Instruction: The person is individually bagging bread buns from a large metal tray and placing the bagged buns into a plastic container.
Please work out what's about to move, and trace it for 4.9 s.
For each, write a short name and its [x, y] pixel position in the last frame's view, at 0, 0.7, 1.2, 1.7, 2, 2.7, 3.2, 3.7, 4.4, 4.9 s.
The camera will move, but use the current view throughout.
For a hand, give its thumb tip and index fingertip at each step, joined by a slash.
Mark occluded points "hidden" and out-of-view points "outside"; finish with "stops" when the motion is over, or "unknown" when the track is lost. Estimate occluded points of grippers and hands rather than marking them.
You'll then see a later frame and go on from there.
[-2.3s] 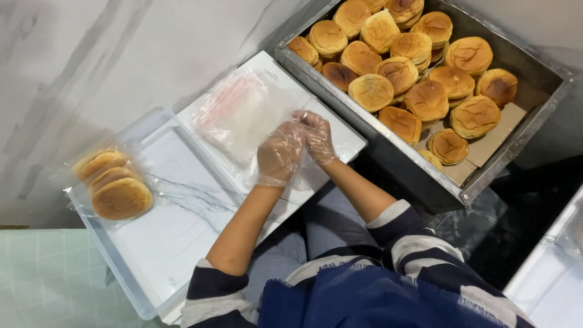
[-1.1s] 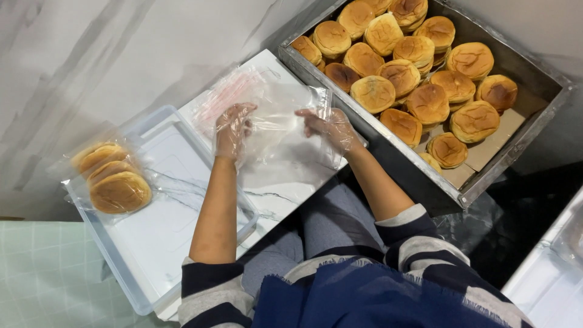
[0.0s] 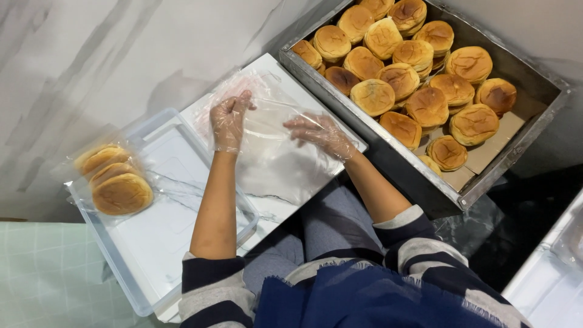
golden bread bun: [474, 123] [474, 123] [474, 123] [474, 123] [474, 123] [474, 123] [474, 123] [477, 119] [392, 83] [317, 91]
clear plastic bag: [278, 132] [263, 127] [265, 123] [269, 126] [264, 122] [263, 118] [269, 115] [270, 114] [271, 109] [272, 107]
left hand: [248, 94]/[252, 103] [226, 103]/[237, 91] [227, 113]/[233, 108] [235, 110]/[243, 109] [231, 111]/[240, 109] [235, 106]/[236, 108] [245, 101]/[249, 102] [244, 103]/[248, 104] [249, 97]/[255, 98] [251, 94]/[257, 91]
right hand: [288, 135]/[282, 125] [269, 121]/[276, 100] [278, 127]/[273, 107] [273, 119]/[280, 103] [290, 93]/[277, 100] [438, 72]/[437, 77] [446, 141]/[438, 144] [466, 120]/[512, 85] [405, 66]/[398, 59] [332, 83]/[333, 71]

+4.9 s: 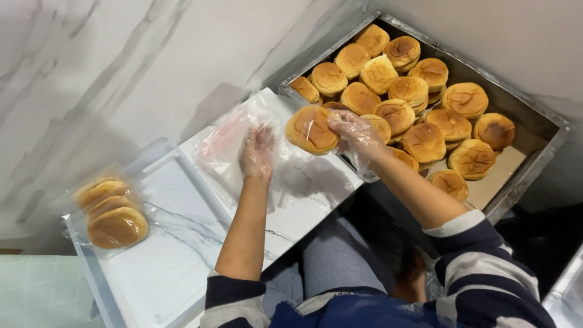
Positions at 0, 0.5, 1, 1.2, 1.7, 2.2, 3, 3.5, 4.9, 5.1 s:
golden bread bun: [312, 129] [303, 138] [306, 120] [301, 125] [301, 136] [268, 125] [299, 141] [294, 137] [295, 141] [273, 153]
clear plastic bag: [271, 141] [283, 136] [292, 120] [299, 122] [300, 141] [276, 122] [302, 132] [297, 125] [286, 139] [261, 153]
left hand: [250, 129]/[256, 125] [271, 129]/[276, 121] [272, 135]/[287, 128] [293, 133]/[291, 124] [225, 125]/[259, 123] [255, 125]/[261, 116] [272, 128]/[272, 125] [266, 124]/[264, 124] [248, 127]/[250, 137] [210, 147]/[213, 157]
right hand: [326, 124]/[328, 112] [320, 134]/[322, 131] [312, 133]/[323, 119] [312, 119]/[313, 132] [313, 133]/[310, 129] [326, 102]/[325, 106] [333, 108]/[336, 113] [332, 112]/[342, 108] [316, 108]/[314, 111] [292, 122]/[289, 120]

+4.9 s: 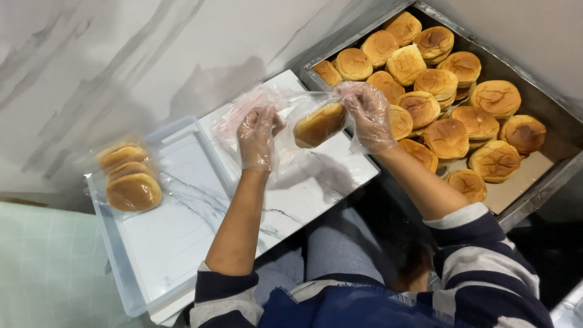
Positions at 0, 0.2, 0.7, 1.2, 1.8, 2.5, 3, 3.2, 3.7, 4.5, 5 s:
golden bread bun: [320, 125] [296, 135] [216, 173] [145, 209] [132, 209] [136, 204] stops
clear plastic bag: [311, 121] [285, 133] [212, 174] [147, 208] [132, 206] [135, 203] stops
left hand: [272, 107]/[274, 117] [233, 124]/[234, 135] [189, 185]/[185, 177] [113, 206]/[111, 207] [89, 211]/[93, 215] [110, 166]/[106, 168] [231, 124]/[227, 121] [232, 127]/[225, 128] [214, 105]/[215, 114] [227, 106]/[223, 104] [238, 100]/[237, 97]
right hand: [345, 92]/[342, 95] [320, 103]/[316, 102] [233, 125]/[235, 130] [171, 175]/[176, 179] [152, 182]/[154, 187] [178, 152]/[177, 140] [340, 101]/[340, 101] [342, 107]/[342, 106] [334, 109]/[336, 111] [334, 112]/[335, 112] [295, 137]/[308, 113]

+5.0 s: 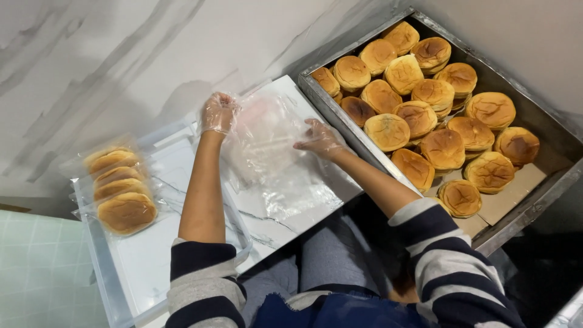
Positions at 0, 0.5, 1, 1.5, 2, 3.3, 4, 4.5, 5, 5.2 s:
clear plastic bag: [260, 132] [238, 106] [195, 73] [284, 120] [334, 117] [331, 134] [326, 131] [319, 116] [317, 118] [320, 122]
clear plastic bag: [296, 182] [303, 185] [253, 141] hidden hidden hidden hidden hidden hidden hidden
left hand: [234, 107]/[234, 103] [211, 93]/[206, 92] [164, 71]/[155, 69] [261, 90]/[263, 86] [294, 123]/[292, 107] [300, 134]/[302, 129] [293, 123]/[282, 106] [322, 120]/[310, 79] [326, 118]/[318, 105] [314, 123]/[309, 112]
right hand: [292, 146]/[305, 121] [312, 162]/[313, 154] [273, 115]/[271, 112] [331, 77]/[327, 73] [366, 97]/[375, 100] [359, 126]/[362, 119] [350, 118]/[352, 112] [349, 118]/[353, 117] [348, 130]/[354, 124] [340, 116]/[353, 115]

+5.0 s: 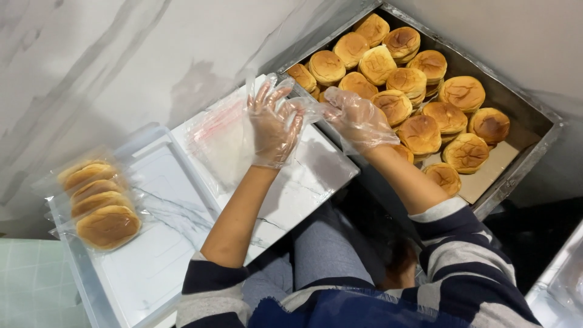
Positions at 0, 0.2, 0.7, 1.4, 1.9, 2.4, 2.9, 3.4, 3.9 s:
golden bread bun: [465, 152] [465, 152] [465, 152] [465, 152] [465, 152] [465, 152] [468, 150] [479, 137] [351, 131]
clear plastic bag: [296, 109] [298, 113] [308, 122] [310, 134] [274, 101] [294, 132] [290, 127] stops
left hand: [304, 108]/[294, 96] [292, 114]/[286, 103] [317, 134]/[307, 104] [302, 127]/[300, 126] [249, 101]/[244, 104] [287, 132]/[283, 147] [285, 128]/[287, 127] [277, 123]/[282, 123] [284, 118]/[287, 112]
right hand: [328, 120]/[333, 114] [317, 105]/[331, 104] [321, 106]/[333, 105] [317, 113]/[337, 98] [334, 95]/[343, 82] [496, 141]/[499, 134] [466, 144]/[480, 155] [473, 130]/[489, 135] [356, 118]/[350, 114]

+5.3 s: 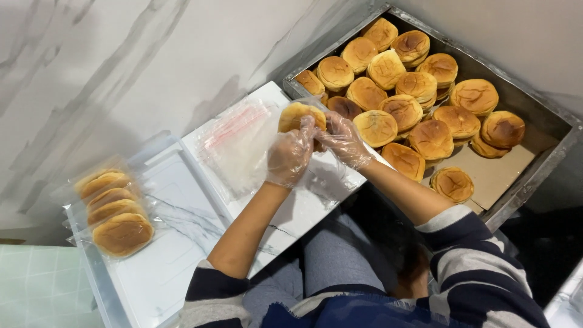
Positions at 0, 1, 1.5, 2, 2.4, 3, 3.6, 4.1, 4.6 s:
golden bread bun: [302, 123] [300, 135] [299, 139] [300, 141] [294, 139] [274, 126] [294, 134] [292, 142] [287, 136]
clear plastic bag: [305, 141] [273, 147] [283, 147] [289, 145] [295, 143] [283, 121] [295, 123] [294, 131] [287, 124]
left hand: [311, 134]/[305, 122] [247, 129]/[248, 124] [266, 131]/[264, 129] [275, 141]/[268, 124] [256, 123]/[278, 129] [267, 121]/[271, 114] [241, 122]/[259, 118] [271, 125]/[268, 124] [262, 120]/[263, 118]
right hand: [311, 131]/[313, 120] [311, 132]/[317, 127] [309, 136]/[314, 133] [311, 137]/[316, 134] [313, 138]/[315, 133] [355, 94]/[333, 99] [329, 116]/[332, 116] [328, 117]/[332, 116] [329, 116]/[328, 110]

